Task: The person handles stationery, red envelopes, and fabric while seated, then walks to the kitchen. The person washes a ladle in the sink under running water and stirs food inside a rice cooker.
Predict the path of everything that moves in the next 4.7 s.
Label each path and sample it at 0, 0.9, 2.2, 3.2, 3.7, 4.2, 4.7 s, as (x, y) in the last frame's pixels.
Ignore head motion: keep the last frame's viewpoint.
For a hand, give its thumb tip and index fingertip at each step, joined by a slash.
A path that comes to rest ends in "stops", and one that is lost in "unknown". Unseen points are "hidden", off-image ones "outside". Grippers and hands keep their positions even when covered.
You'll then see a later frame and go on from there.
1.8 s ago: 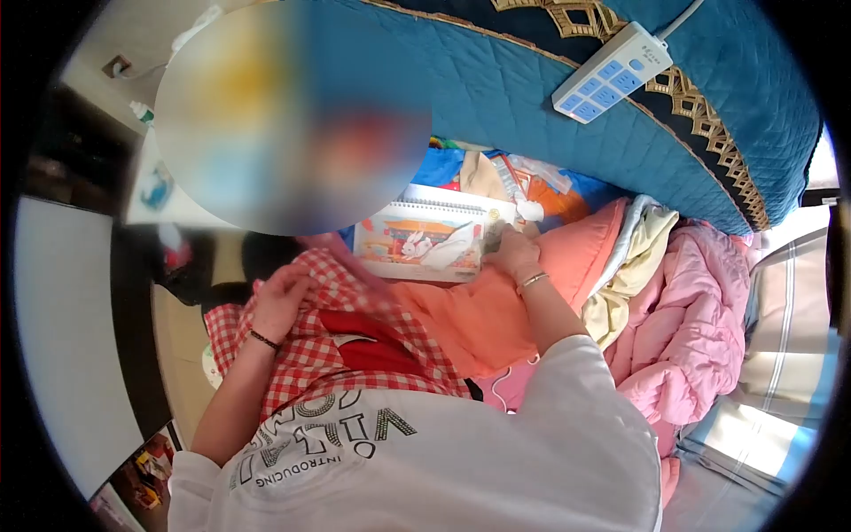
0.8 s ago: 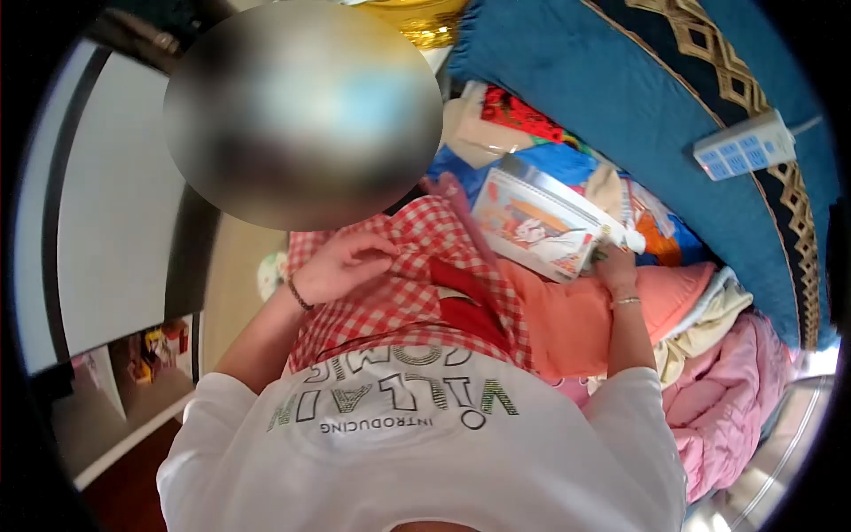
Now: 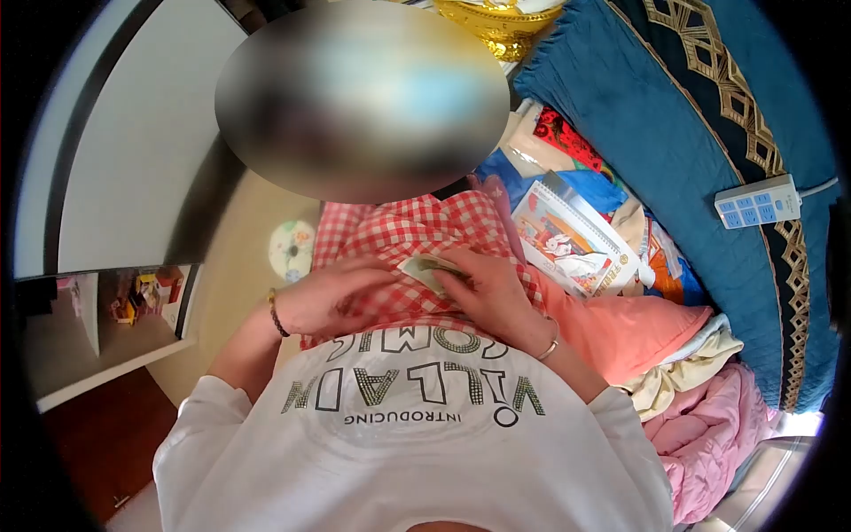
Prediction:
beige underwear with dotted lining: (630, 222) (630, 222) (696, 242) (459, 198) (456, 220) (450, 223) (458, 229)
left hand: (369, 320)/(395, 279) (368, 264)/(374, 258) (415, 261)/(426, 243) (400, 126)/(429, 136) (421, 283)/(436, 276) (428, 273)/(436, 266) (379, 268)/(404, 265)
right hand: (442, 278)/(435, 260) (374, 300)/(376, 294) (714, 261)/(719, 247) (563, 184)/(555, 173) (550, 258)/(543, 251) (499, 228)/(520, 208) (543, 226)/(538, 225)

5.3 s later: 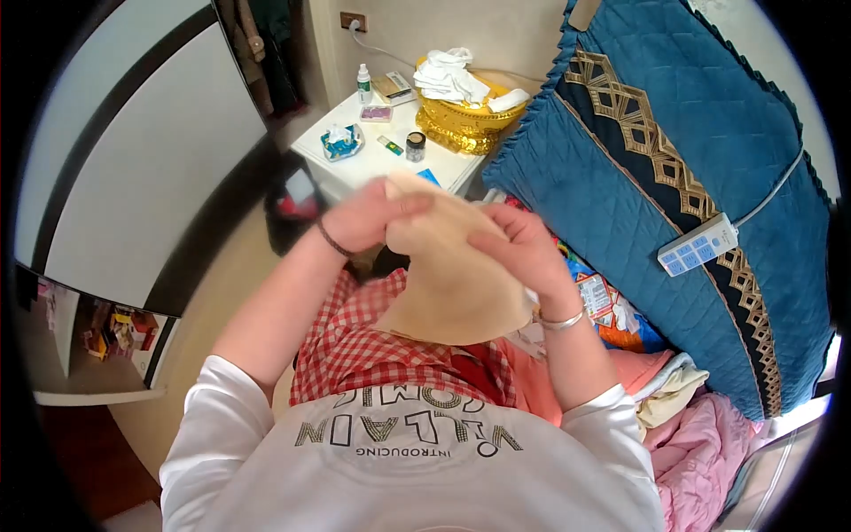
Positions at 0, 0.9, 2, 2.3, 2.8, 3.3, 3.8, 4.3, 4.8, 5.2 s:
beige underwear with dotted lining: (449, 273) (434, 246) (427, 261) (427, 260) (420, 262) (416, 282) (422, 285) (436, 234) (442, 187) (427, 293)
left hand: (428, 215)/(441, 199) (414, 222)/(437, 226) (428, 288)/(423, 279) (432, 296)/(426, 281) (419, 286)/(418, 275) (369, 237)/(379, 233) (374, 247)/(385, 228) (327, 223)/(334, 214) (318, 152)/(329, 151) (362, 267)/(373, 260)
right hand: (472, 234)/(463, 222) (419, 274)/(416, 246) (440, 273)/(436, 281) (444, 273)/(440, 286) (439, 284)/(434, 284) (468, 277)/(464, 272) (479, 238)/(473, 216) (551, 209)/(544, 201) (572, 186)/(562, 181) (512, 325)/(506, 314)

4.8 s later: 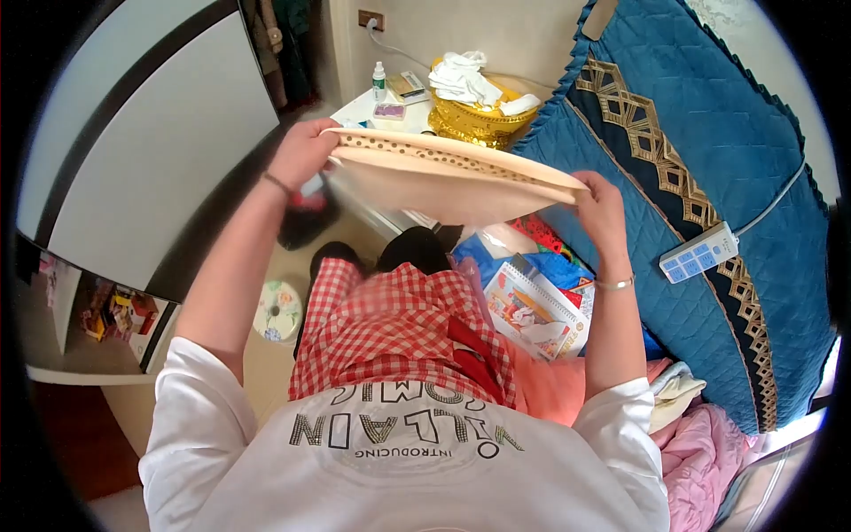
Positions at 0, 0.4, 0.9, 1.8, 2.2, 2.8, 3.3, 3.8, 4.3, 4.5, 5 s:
beige underwear with dotted lining: (455, 181) (433, 286) (453, 285) (444, 290) (468, 289) (434, 273) (427, 265) (410, 271) (396, 279) (387, 277) (410, 268)
left hand: (336, 140)/(346, 141) (370, 258)/(381, 251) (455, 337)/(465, 332) (362, 243)/(388, 251) (454, 283)/(457, 259) (380, 221)/(411, 233) (394, 229)/(420, 234) (389, 230)/(418, 233) (343, 218)/(380, 225) (334, 210)/(369, 211) (379, 230)/(417, 232)
right hand: (579, 188)/(570, 182) (515, 323)/(509, 312) (434, 291)/(425, 275) (507, 268)/(491, 256) (479, 267)/(463, 261) (494, 267)/(475, 257) (470, 266)/(463, 249) (454, 269)/(464, 241) (467, 266)/(457, 261) (450, 280)/(442, 275) (403, 299)/(395, 281)

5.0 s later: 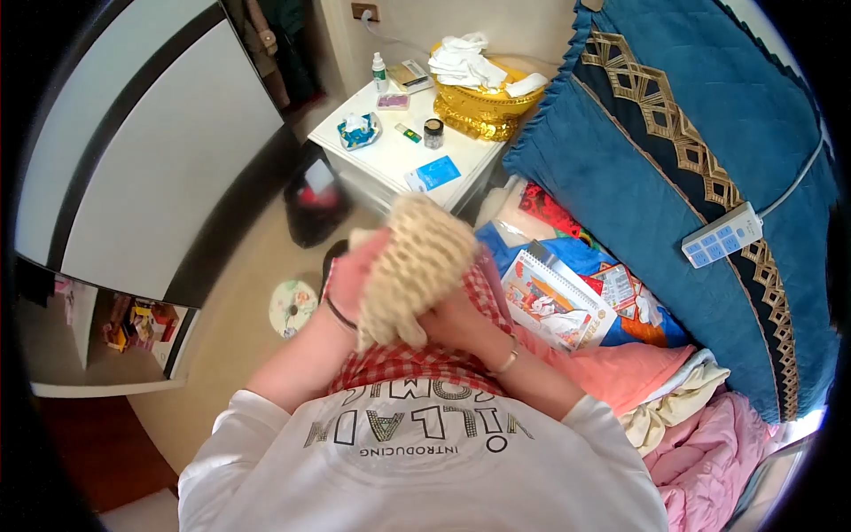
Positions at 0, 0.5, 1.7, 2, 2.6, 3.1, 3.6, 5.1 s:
beige underwear with dotted lining: (415, 266) (417, 272) (408, 229) (396, 226) (405, 225) (403, 231) (401, 235) (429, 252)
left hand: (378, 230)/(419, 228) (363, 241)/(399, 237) (374, 217)/(380, 182) (358, 193)/(370, 174) (386, 224)/(373, 178) (380, 226)/(370, 184) (384, 231)/(372, 179) (431, 332)/(447, 311)
right hand: (411, 298)/(402, 279) (474, 261)/(441, 254) (462, 186)/(445, 184) (462, 193)/(444, 198) (453, 210)/(441, 198) (464, 207)/(449, 200) (436, 232)/(427, 215) (397, 252)/(395, 242)

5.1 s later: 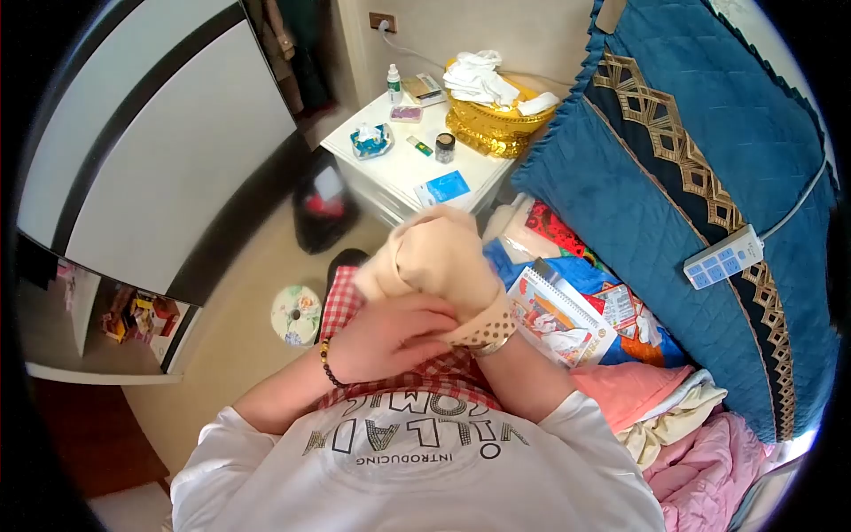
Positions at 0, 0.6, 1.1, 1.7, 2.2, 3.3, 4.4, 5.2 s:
beige underwear with dotted lining: (439, 266) (442, 286) (418, 284) (381, 257) (401, 267) (458, 277) (450, 318) (454, 296)
left hand: (437, 343)/(454, 324) (401, 271)/(411, 262) (373, 252)/(390, 239) (388, 258)/(403, 248) (379, 246)/(392, 234) (382, 312)/(398, 292) (407, 295)/(428, 293) (381, 329)/(396, 319)
right hand: (407, 264)/(405, 254) (444, 257)/(430, 230) (460, 256)/(435, 250) (417, 286)/(424, 265) (424, 283)/(420, 278) (537, 299)/(523, 289) (516, 359)/(516, 354) (523, 372)/(516, 361)

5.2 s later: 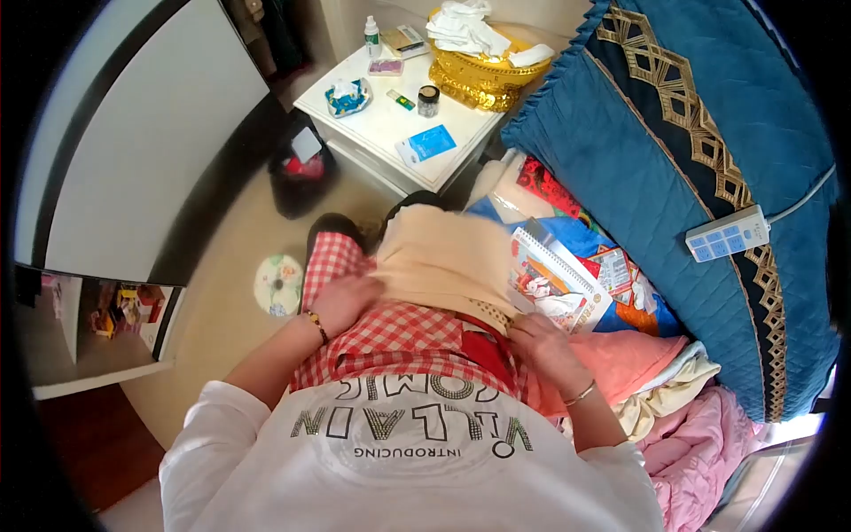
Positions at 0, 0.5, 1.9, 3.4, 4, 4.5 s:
beige underwear with dotted lining: (441, 263) (450, 262) (441, 266) (460, 227) (443, 243) (447, 256)
left hand: (364, 302)/(379, 289) (414, 290)/(424, 268) (342, 295)/(360, 283) (349, 160)/(370, 159) (377, 237)/(381, 230) (397, 252)/(411, 253)
right hand: (517, 345)/(511, 334) (513, 313)/(514, 298) (552, 313)/(553, 304) (593, 195)/(579, 192) (519, 246)/(514, 244) (510, 224)/(508, 215)

